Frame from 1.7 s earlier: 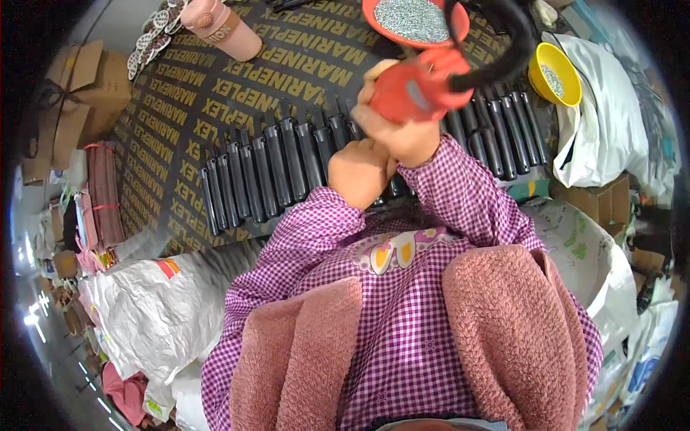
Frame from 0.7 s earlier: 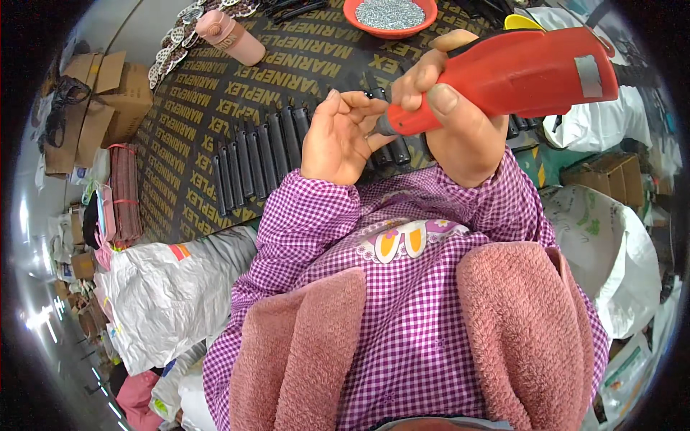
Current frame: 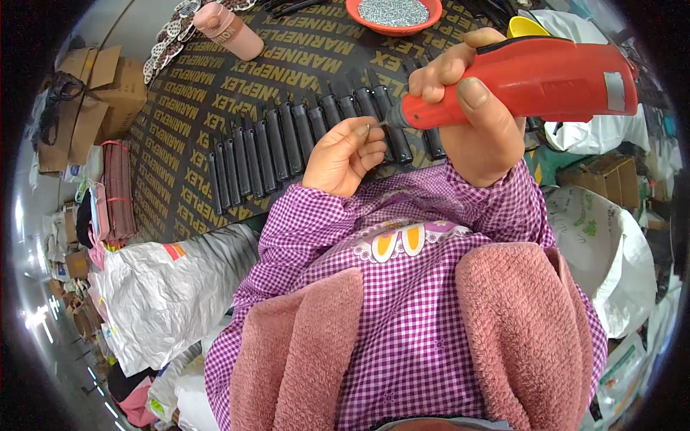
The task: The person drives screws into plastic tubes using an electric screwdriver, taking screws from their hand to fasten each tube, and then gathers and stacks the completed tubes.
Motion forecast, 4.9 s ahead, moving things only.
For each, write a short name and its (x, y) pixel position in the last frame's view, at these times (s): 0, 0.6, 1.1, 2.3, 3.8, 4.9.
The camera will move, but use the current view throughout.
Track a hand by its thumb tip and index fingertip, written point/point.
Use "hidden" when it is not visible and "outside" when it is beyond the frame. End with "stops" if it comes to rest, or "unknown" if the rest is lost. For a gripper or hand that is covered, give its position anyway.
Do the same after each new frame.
red electric screwdriver: (515, 84) (506, 84) (500, 88) (412, 35) (561, 129) (558, 200)
left hand: (358, 126)/(371, 121) (354, 124)/(365, 124) (359, 129)/(368, 127) (414, 143)/(408, 144) (382, 102)/(365, 107) (370, 13)/(363, 16)
right hand: (475, 94)/(471, 31) (473, 96)/(464, 31) (467, 102)/(460, 31) (363, 71)/(355, 41) (549, 126)/(547, 90) (544, 210)/(536, 173)

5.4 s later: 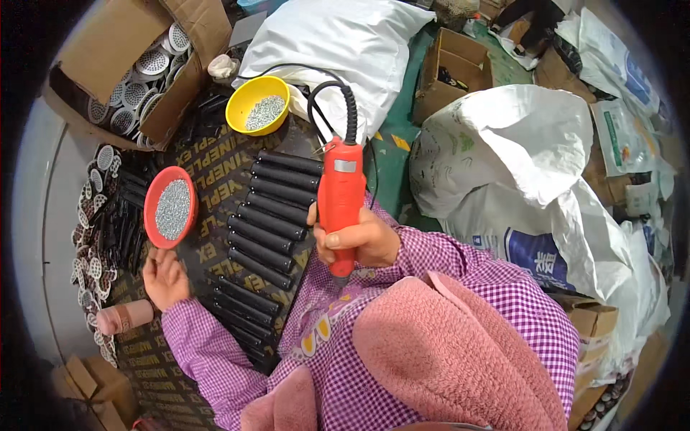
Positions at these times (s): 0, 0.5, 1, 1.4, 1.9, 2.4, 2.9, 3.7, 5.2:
red electric screwdriver: (342, 203) (326, 253) (250, 317) (229, 318) (217, 348) (179, 330) (165, 312) (167, 346) (185, 343)
handful of small silver screws: hidden hidden hidden (260, 335) (264, 340) hidden hidden hidden (248, 345)
left hand: (147, 257)/(150, 253) (219, 312)/(234, 314) (236, 324)/(238, 316) (239, 320)/(249, 320) (240, 320)/(255, 322) (254, 318)/(255, 326) (262, 318)/(259, 324) (270, 312)/(265, 305) (229, 335)/(233, 317)
right hand: (332, 244)/(313, 219) (318, 311)/(286, 272) (266, 326)/(198, 287) (242, 331)/(184, 291) (234, 363)/(179, 321) (190, 347)/(150, 311) (185, 337)/(155, 319) (203, 377)/(169, 361) (197, 361)/(149, 321)

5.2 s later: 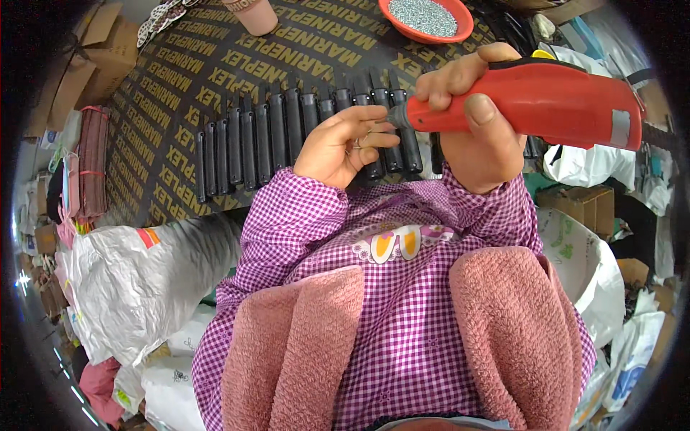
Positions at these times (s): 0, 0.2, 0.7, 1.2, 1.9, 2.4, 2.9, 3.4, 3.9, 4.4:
red electric screwdriver: (523, 101) (522, 104) (513, 103) (525, 107) (525, 109) (511, 101) (480, 62) (473, 68) (478, 77) (471, 73)
handful of small silver screws: (357, 143) (356, 148) (361, 145) (361, 151) (360, 155) (361, 160) hidden hidden hidden hidden
left hand: (358, 118)/(380, 114) (367, 130)/(382, 116) (355, 117)/(380, 109) (366, 126)/(379, 125) (366, 129)/(380, 123) (367, 134)/(381, 133) (379, 138)/(365, 143) (386, 159)/(378, 158) (388, 166)/(382, 165) (390, 174)/(382, 171)
right hand: (486, 110)/(486, 39) (487, 111)/(486, 41) (473, 112)/(472, 46) (493, 116)/(494, 45) (496, 120)/(496, 50) (484, 114)/(477, 48) (420, 66)/(429, 19) (408, 82)/(416, 37) (402, 95)/(410, 47) (426, 93)/(431, 35)

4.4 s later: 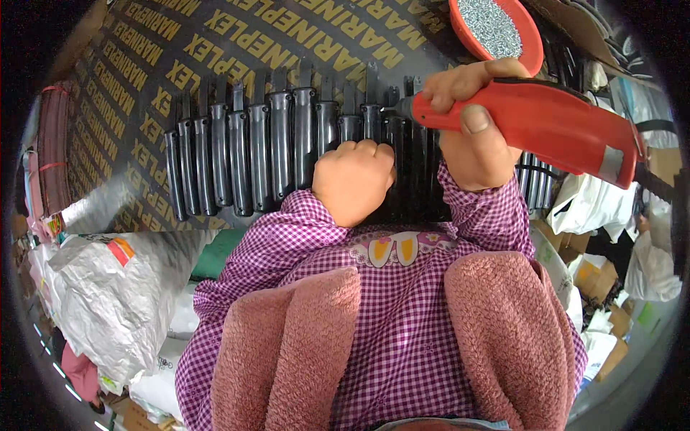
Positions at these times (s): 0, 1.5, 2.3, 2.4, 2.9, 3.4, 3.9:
red electric screwdriver: (526, 121) (566, 180) (550, 167) (555, 170) (550, 166) (538, 159) (501, 87)
handful of small silver screws: hidden (347, 136) (348, 148) (348, 151) (346, 157) hidden hidden
left hand: (384, 167)/(376, 164) (336, 94)/(364, 109) (336, 98)/(378, 109) (340, 106)/(376, 116) (355, 127)/(367, 121) (356, 126)/(369, 129) (379, 133)/(371, 135)
right hand: (472, 125)/(491, 56) (534, 187)/(564, 110) (515, 176)/(531, 87) (525, 180)/(544, 89) (519, 183)/(539, 88) (498, 171)/(512, 78) (406, 89)/(422, 28)

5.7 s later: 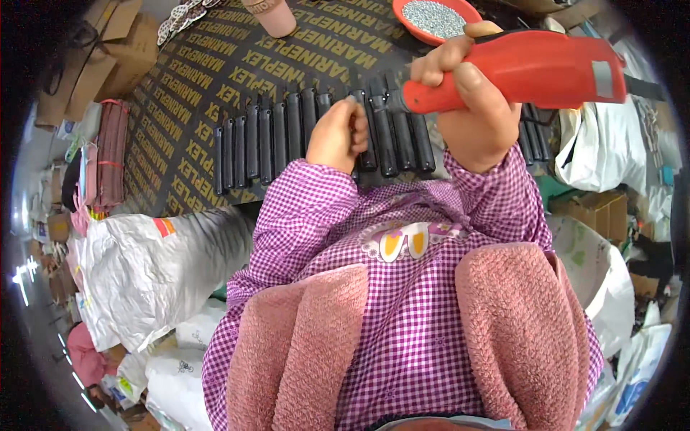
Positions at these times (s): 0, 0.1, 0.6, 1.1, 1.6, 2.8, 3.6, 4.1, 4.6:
red electric screwdriver: (515, 73) (520, 82) (508, 89) (519, 94) (515, 94) (474, 74) (440, 74) (403, 100) (491, 82)
handful of small silver screws: hidden (357, 134) (364, 142) (365, 157) hidden hidden hidden hidden hidden
left hand: (354, 100)/(363, 113) (343, 97)/(365, 109) (343, 95)/(384, 107) (367, 126)/(382, 126) (360, 128)/(370, 123) (360, 131)/(366, 146) (383, 161)/(373, 159) (373, 156)/(362, 156) (345, 110)/(353, 113)
right hand: (466, 75)/(467, 23) (475, 89)/(472, 28) (454, 103)/(451, 44) (481, 103)/(478, 41) (479, 107)/(473, 37) (425, 97)/(422, 33) (367, 103)/(374, 68) (353, 117)/(358, 102) (428, 97)/(446, 64)

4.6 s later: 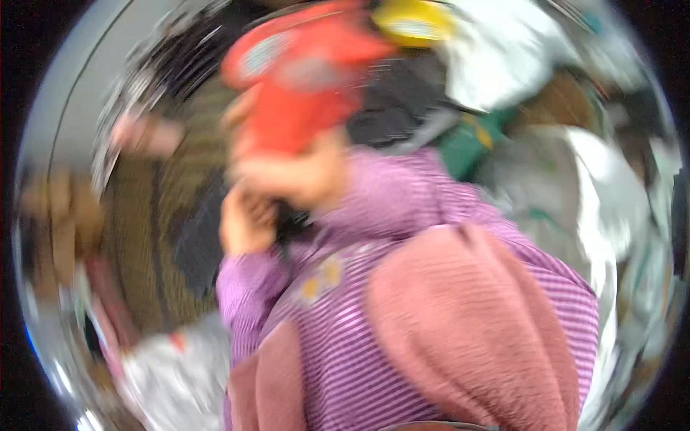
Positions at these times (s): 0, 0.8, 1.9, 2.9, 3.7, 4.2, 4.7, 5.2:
red electric screwdriver: (296, 102) (366, 101) (332, 145) (257, 170) (183, 155) (186, 155) (174, 171) (169, 214)
handful of small silver screws: hidden hidden (297, 233) (287, 247) hidden hidden hidden hidden
left hand: (245, 184)/(255, 181) (273, 165)/(295, 149) (255, 195)/(296, 178) (270, 217)/(282, 212) (274, 211)/(270, 218) (285, 215)/(281, 219) (287, 215)/(286, 216) (297, 196)/(289, 186)
right hand: (245, 170)/(246, 126) (327, 188)/(329, 111) (330, 176)/(275, 105) (263, 195)/(217, 128) (182, 190)/(168, 142) (190, 203)/(177, 168) (192, 224)/(178, 205) (186, 236)/(164, 206)

